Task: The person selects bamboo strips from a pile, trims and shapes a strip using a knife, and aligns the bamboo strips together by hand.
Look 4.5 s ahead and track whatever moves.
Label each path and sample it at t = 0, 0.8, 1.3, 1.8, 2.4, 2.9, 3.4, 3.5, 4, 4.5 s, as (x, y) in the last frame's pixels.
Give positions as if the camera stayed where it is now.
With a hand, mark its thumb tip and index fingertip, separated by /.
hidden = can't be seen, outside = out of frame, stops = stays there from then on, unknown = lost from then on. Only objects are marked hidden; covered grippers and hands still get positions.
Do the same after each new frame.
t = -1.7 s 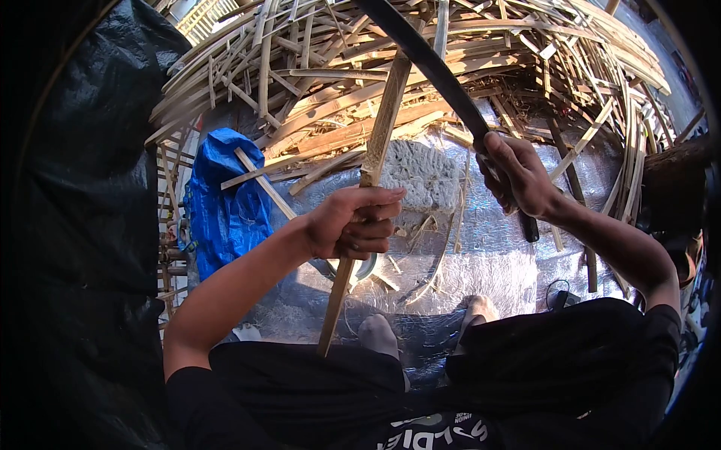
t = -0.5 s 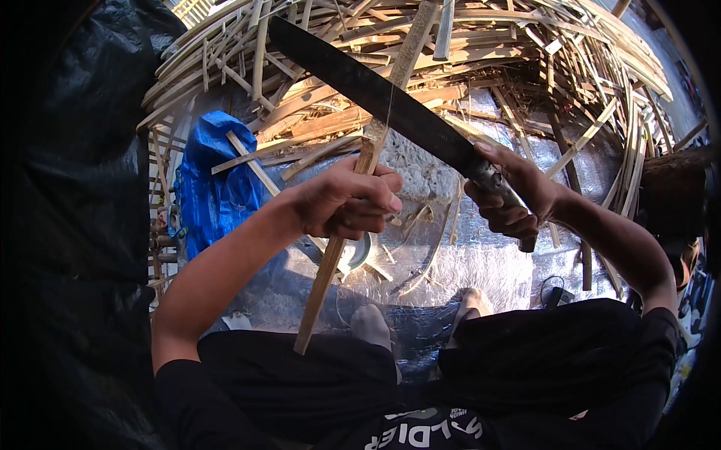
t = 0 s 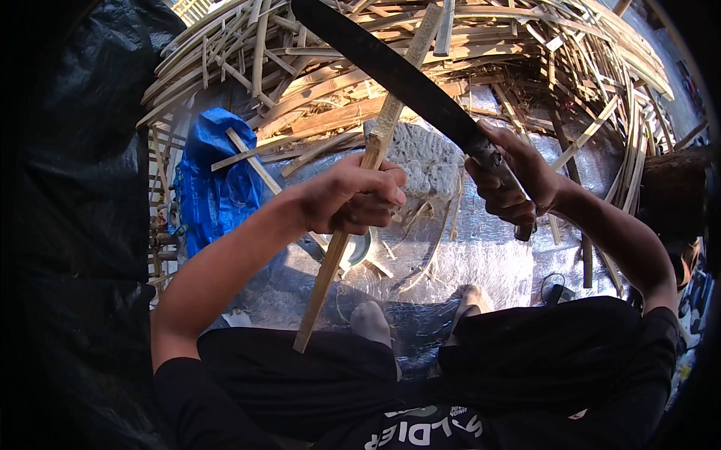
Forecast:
machete: (426, 99) (406, 114) (450, 33) (500, 36) (535, 32) (564, 58) outside hidden (559, 57) (582, 59)
single flat bamboo strip: (371, 160) (375, 169) (365, 179) (358, 173) (382, 183) (331, 145) (344, 61) (335, 30) outside (416, 23)
left hand: (403, 196)/(363, 182) (405, 190)/(372, 188) (385, 226)/(341, 222) (366, 241)/(323, 224) (376, 258)/(336, 237) (330, 156)/(312, 194) (336, 63)/(322, 100) (335, 29)/(334, 59) outside (419, 31)/(405, 52)
right hand: (483, 123)/(500, 187) (465, 152)/(483, 190) (491, 100)/(502, 103) (484, 81)/(491, 112) (497, 55)/(521, 85) (541, 55)/(558, 101) outside unknown

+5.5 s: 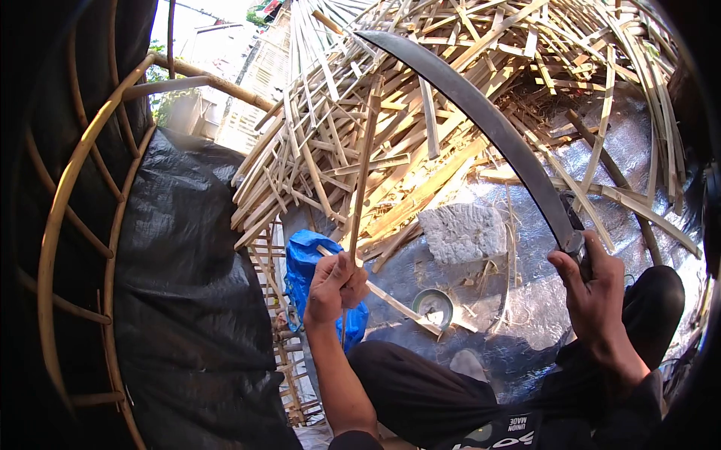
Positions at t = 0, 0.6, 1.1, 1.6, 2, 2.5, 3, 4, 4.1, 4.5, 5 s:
machete: (513, 146) (451, 190) (477, 191) (472, 185) (519, 129) (446, 194) (529, 179) (632, 226) (650, 201) (582, 169) (617, 157)
single flat bamboo strip: (353, 242) (373, 245) (387, 260) (386, 268) (398, 274) (368, 258) (262, 256) (409, 182) (457, 161) (493, 287) (329, 184)
left hand: (337, 253)/(346, 287) (355, 257)/(362, 290) (375, 260)/(375, 295) (380, 268)/(380, 298) (393, 273)/(388, 302) (352, 252)/(356, 293) (234, 255)/(278, 258) (335, 203)/(392, 201) (400, 210)/(416, 233) (519, 285)/(508, 243) (348, 201)/(357, 181)
right hand: (550, 259)/(571, 250) (529, 287)/(559, 253) (524, 260)/(556, 253) (514, 251)/(547, 246) (536, 193)/(556, 203) (499, 272)/(525, 265) (550, 231)/(543, 268) (574, 193)/(577, 193) (583, 180)/(587, 182) (523, 207)/(525, 205) (560, 198)/(568, 221)

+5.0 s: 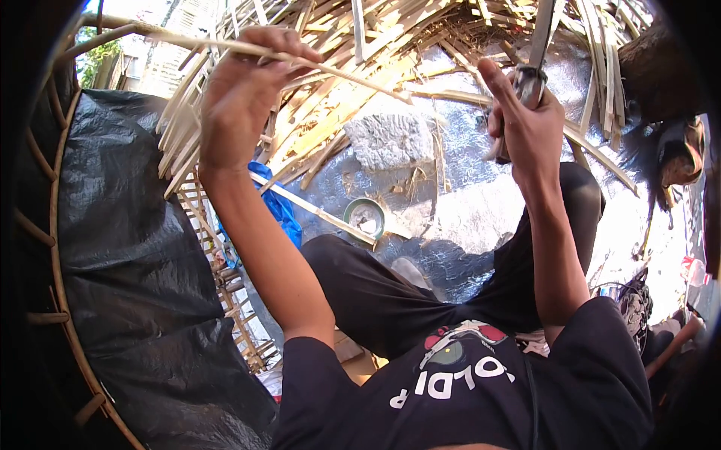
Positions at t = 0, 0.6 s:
machete: (539, 47) (411, 95)
single flat bamboo strip: (265, 53) (250, 89)
left hand: (281, 66)/(291, 51) (230, 56)/(251, 78)
right hand: (482, 72)/(493, 101) (413, 140)/(433, 171)

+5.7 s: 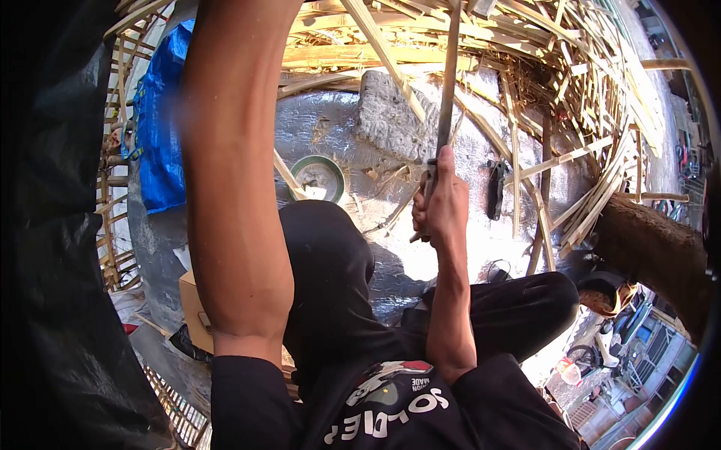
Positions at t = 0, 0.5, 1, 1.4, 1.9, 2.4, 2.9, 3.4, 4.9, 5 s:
machete: hidden hidden hidden (472, 142) (489, 169) (468, 170) (467, 177) (478, 168) (555, 240) (555, 240)
single flat bamboo strip: hidden hidden hidden (380, 26) (390, 33) (372, 30) (371, 29) (149, 179) (452, 165) (442, 169)
crossed pair of joined bamboo strips: (282, 169) (282, 169) (282, 169) (282, 169) (282, 169) (282, 169) (282, 169) (282, 169) (282, 169) (295, 128)

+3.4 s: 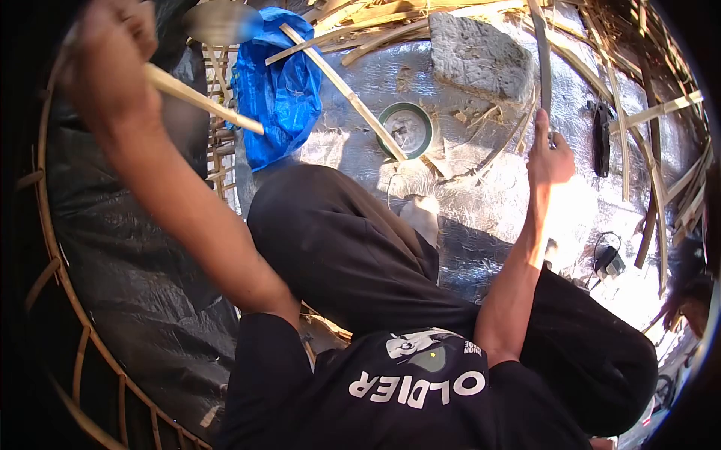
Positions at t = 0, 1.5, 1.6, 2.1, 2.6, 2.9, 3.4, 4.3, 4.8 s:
machete: (544, 73) (651, 152) stops
single flat bamboo strip: (163, 81) (528, 88) (518, 93) (495, 71) (483, 83) (482, 86) (519, 111) (613, 116) outside
crossed pair of joined bamboo strips: (344, 90) (344, 90) (346, 64) (138, 70) outside outside outside (463, 52) (503, 124)
right hand: (535, 111)/(535, 136) (525, 96)/(510, 87) (518, 96)/(504, 88) (478, 73)/(462, 96) (427, 99)/(454, 76) (452, 95)/(457, 94) (502, 117)/(501, 117) (608, 124)/(595, 127) outside

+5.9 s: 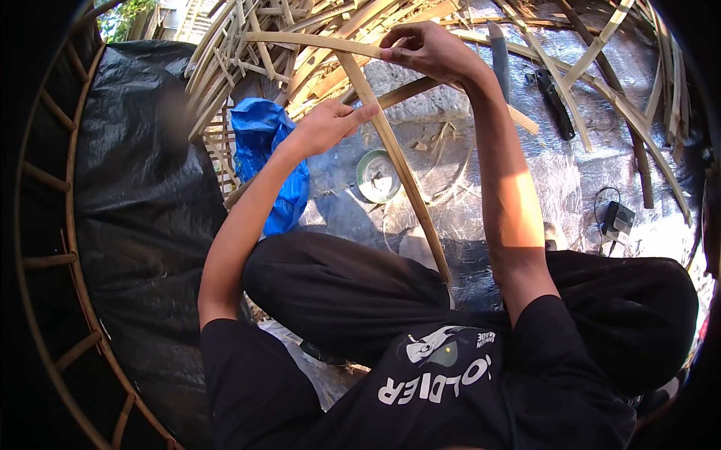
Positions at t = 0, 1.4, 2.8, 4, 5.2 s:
single flat bamboo strip: (394, 56) (392, 61) (403, 74) (395, 92) (397, 92)
crossed pair of joined bamboo strips: (398, 157) (405, 169) (439, 148) (436, 157) (443, 156)
left hand: (375, 110)/(336, 134) (376, 116)/(341, 142) (412, 117)/(409, 154) (397, 122)/(380, 124) (405, 110)/(397, 88)
right hand: (380, 57)/(384, 49) (378, 65)/(399, 62) (400, 73)/(407, 68) (397, 93)/(400, 82) (424, 84)/(434, 78)

